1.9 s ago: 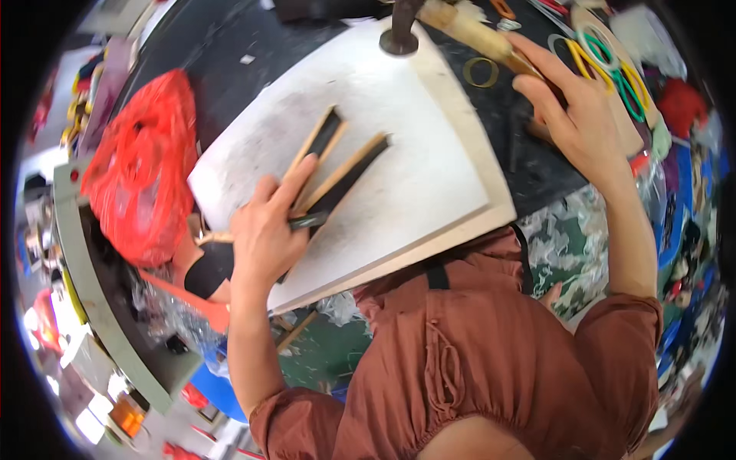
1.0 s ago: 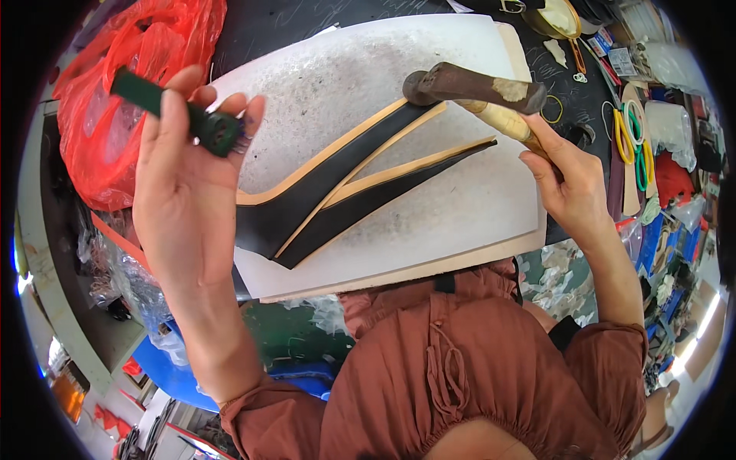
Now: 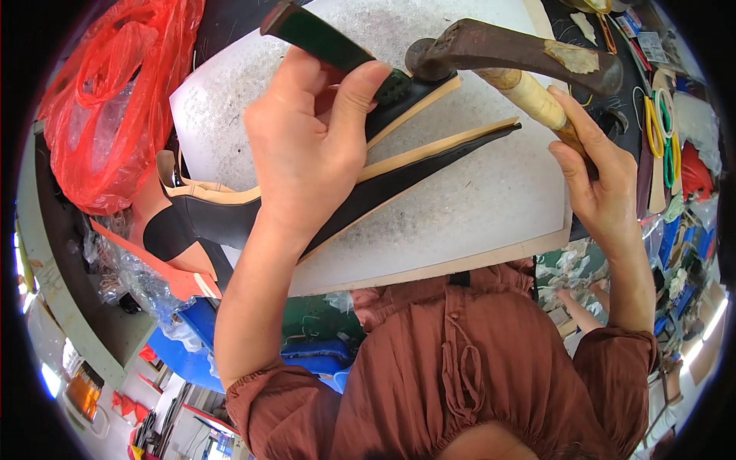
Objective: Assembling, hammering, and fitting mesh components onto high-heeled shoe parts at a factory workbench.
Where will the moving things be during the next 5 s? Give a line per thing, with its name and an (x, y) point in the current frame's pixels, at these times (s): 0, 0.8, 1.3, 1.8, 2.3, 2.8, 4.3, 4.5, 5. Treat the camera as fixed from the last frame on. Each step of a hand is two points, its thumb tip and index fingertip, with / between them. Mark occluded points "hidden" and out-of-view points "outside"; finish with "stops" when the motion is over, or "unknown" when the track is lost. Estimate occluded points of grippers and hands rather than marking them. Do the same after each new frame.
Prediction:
cobbler's hammer with taped wooden handle: (535, 101) hidden (519, 73) (611, 64) hidden hidden hidden hidden hidden
dark green metal punch tool: (333, 48) (431, 46) (246, 60) (245, 160) (197, 257) (144, 354) (199, 179) stops
black leather shoe upper with tan lining: (239, 219) (239, 219) (239, 219) (239, 219) (239, 219) (147, 115) outside stops
clear bag of grey cord: hidden hidden hidden hidden hidden hidden (79, 244) (86, 214) (92, 213)
left hand: (379, 71)/(356, 64) (434, 83)/(396, 87) (306, 49)/(298, 55) (292, 157)/(283, 145) (192, 248)/(202, 234) (152, 338)/(159, 300) (93, 248)/(90, 251) (85, 225)/(78, 228) (87, 199)/(72, 200)

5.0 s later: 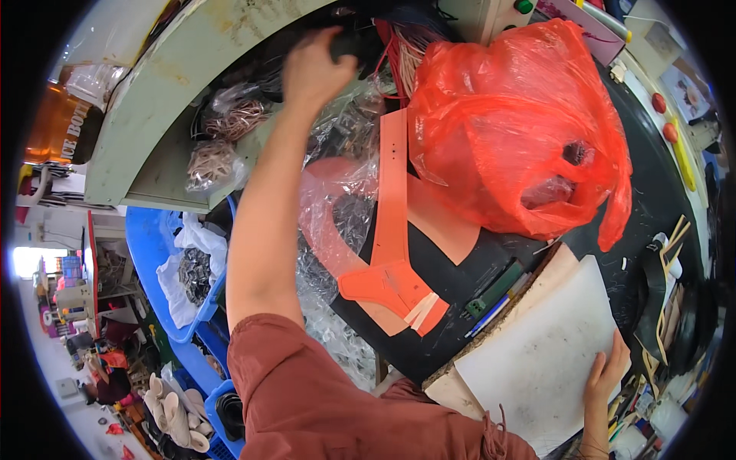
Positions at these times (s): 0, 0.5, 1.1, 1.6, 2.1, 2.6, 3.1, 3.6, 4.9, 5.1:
black leather shoe upper with tan lining: hidden hidden hidden hidden hidden hidden hidden hidden (639, 403) (608, 402)
stack of black mesh pieces: (357, 46) (347, 89) (595, 345) (610, 375) (603, 362) (593, 398) (613, 334) (608, 341) stops
small clear bag of beige strips: (213, 164) (213, 164) (208, 182) (232, 107) (255, 121) stops
left hand: (348, 53)/(337, 22) (333, 98)/(325, 83) (248, 172)/(211, 179) (286, 87)/(272, 86) (389, 217)/(411, 204) (585, 374)/(580, 365) (602, 308)/(598, 278) (521, 345)/(526, 298) (607, 432)/(618, 431) (580, 437)/(592, 437)
right hand: (605, 354)/(619, 333) (602, 348)/(616, 327) (601, 350)/(610, 318) (621, 392)/(637, 370) (614, 354)/(622, 322) (570, 425)/(570, 429) (583, 434)/(586, 431) (594, 406)/(606, 398) (618, 445)/(632, 434) (585, 450)/(585, 443)

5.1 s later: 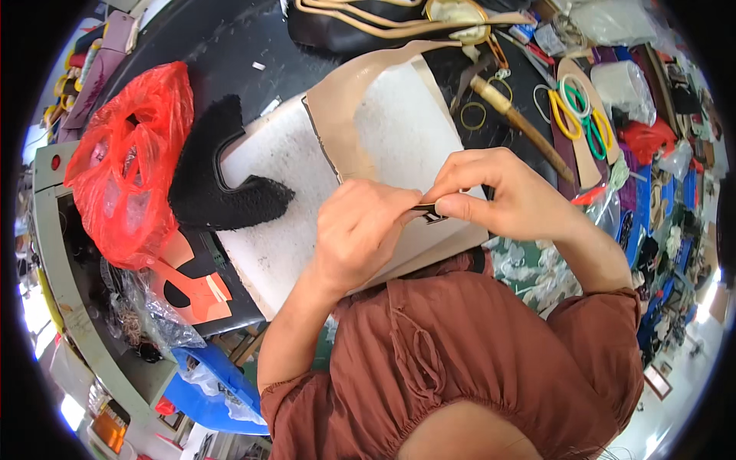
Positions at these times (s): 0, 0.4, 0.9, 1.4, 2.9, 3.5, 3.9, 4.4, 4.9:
black leather shoe upper with tan lining: (351, 155) (343, 195) (352, 186) (357, 184) (317, 240) (283, 207) (309, 256) (366, 222) (347, 229)
single black mesh vamp: hidden hidden hidden hidden (248, 200) (222, 173) (241, 167) (264, 162) (272, 178)
left hand: (408, 210)/(414, 196) (380, 250)/(396, 248) (389, 243)/(397, 241) (416, 248)/(414, 242) (241, 206)/(238, 194) (245, 220)/(222, 204) (256, 226)/(247, 193) (284, 218)/(277, 189) (298, 229)/(288, 195)
right hand: (443, 212)/(433, 203) (406, 228)/(412, 226) (422, 202)/(419, 193) (465, 241)/(444, 214) (286, 223)/(280, 200) (257, 162)/(251, 162) (298, 251)/(277, 223) (356, 203)/(339, 177) (342, 207)/(332, 191)

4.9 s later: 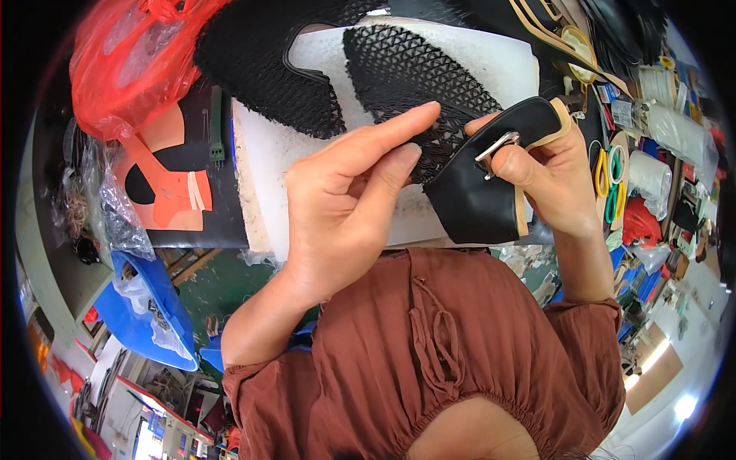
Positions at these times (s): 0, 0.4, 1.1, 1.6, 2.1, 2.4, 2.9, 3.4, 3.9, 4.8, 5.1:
black leather shoe upper with tan lining: (483, 184) (479, 182) (450, 218) (455, 209) (470, 210) (462, 211) (467, 193) (472, 183) (487, 94) (510, 200) (500, 179)
single black mesh vamp: (414, 78) (408, 79) (390, 71) (402, 63) (459, 64) (430, 81) (477, 68) (480, 49) outside (452, 72) (459, 104)
left hand: (405, 154)/(424, 108) (412, 160)/(429, 111) (389, 214)/(385, 155) (395, 211)/(382, 152) (451, 189)/(438, 150) (447, 175)/(444, 164) (442, 172)/(430, 173) (451, 153)/(422, 167) (416, 56)/(442, 46) (486, 145)/(516, 86) (471, 152)/(478, 130)
right hand: (500, 160)/(480, 134) (496, 159)/(474, 129) (473, 190)/(488, 163) (475, 167)/(489, 117) (480, 178)/(471, 167) (472, 172)/(469, 163) (510, 149)/(501, 143) (519, 136)/(514, 138) (478, 260)/(453, 222) (490, 207)/(514, 110) (493, 192)/(520, 126)

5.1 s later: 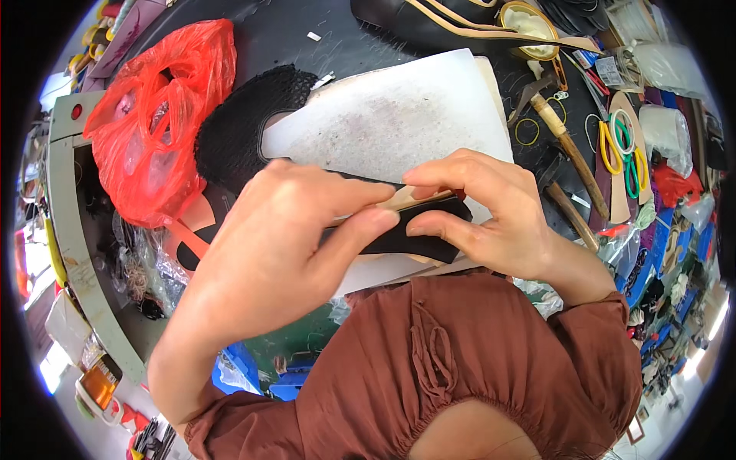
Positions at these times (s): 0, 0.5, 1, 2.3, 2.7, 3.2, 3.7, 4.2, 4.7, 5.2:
black leather shoe upper with tan lining: (408, 228) (488, 197) (431, 188) (434, 189) (414, 207) (435, 198) (413, 196) (454, 208) (438, 238) (438, 214)
single black mesh vamp: (351, 181) (340, 160) (329, 140) (351, 135) (340, 138) (334, 136) (308, 145) (263, 86) (393, 173) (335, 105)
left hand: (367, 218)/(377, 193) (458, 117)/(464, 88) (429, 169)/(415, 201) (416, 251)/(414, 263) (406, 257)/(414, 263) (370, 268)/(386, 255) (259, 222)/(187, 169) (219, 74)/(242, 62) (392, 118)/(387, 114) (352, 109)/(340, 76)
right hand: (418, 235)/(414, 173) (465, 190)/(480, 125) (455, 225)/(470, 220) (462, 259)/(453, 233) (443, 241)/(445, 234) (570, 164)/(561, 151) (450, 180)/(433, 155) (503, 160)/(483, 149) (450, 214)/(437, 194) (466, 182)/(452, 177)

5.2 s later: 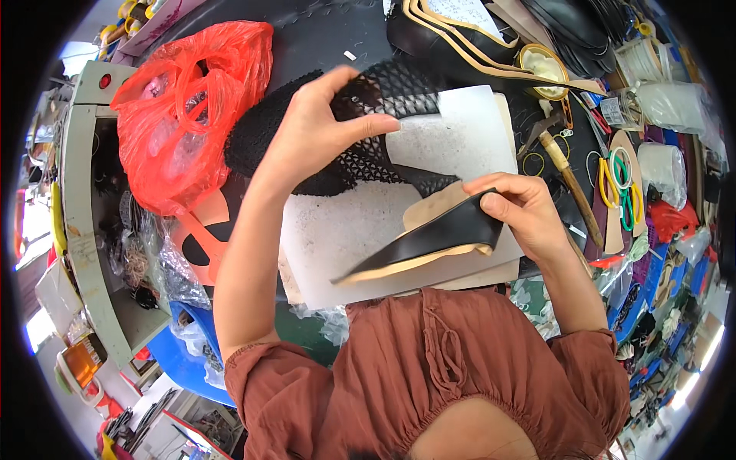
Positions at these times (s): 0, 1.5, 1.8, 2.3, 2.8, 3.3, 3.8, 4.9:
black leather shoe upper with tan lining: (454, 230) (465, 232) (468, 241) (457, 238) (467, 250) (459, 235) (446, 252) (433, 210)
single black mesh vamp: (377, 121) (400, 132) (402, 146) (405, 164) (405, 163) (404, 163) (417, 151) (434, 127)
left hand: (393, 127)/(385, 95) (411, 167)/(408, 134) (410, 192)/(388, 141) (408, 219)/(392, 165) (416, 226)/(429, 180) (419, 240)/(420, 177) (428, 251)/(440, 183) (422, 201)/(414, 181)
right hand: (481, 204)/(469, 198) (493, 194)/(478, 186) (491, 212)/(484, 138) (478, 202)/(469, 177) (498, 205)/(492, 196) (481, 207)/(491, 194) (460, 240)/(458, 223) (450, 216)/(450, 210)

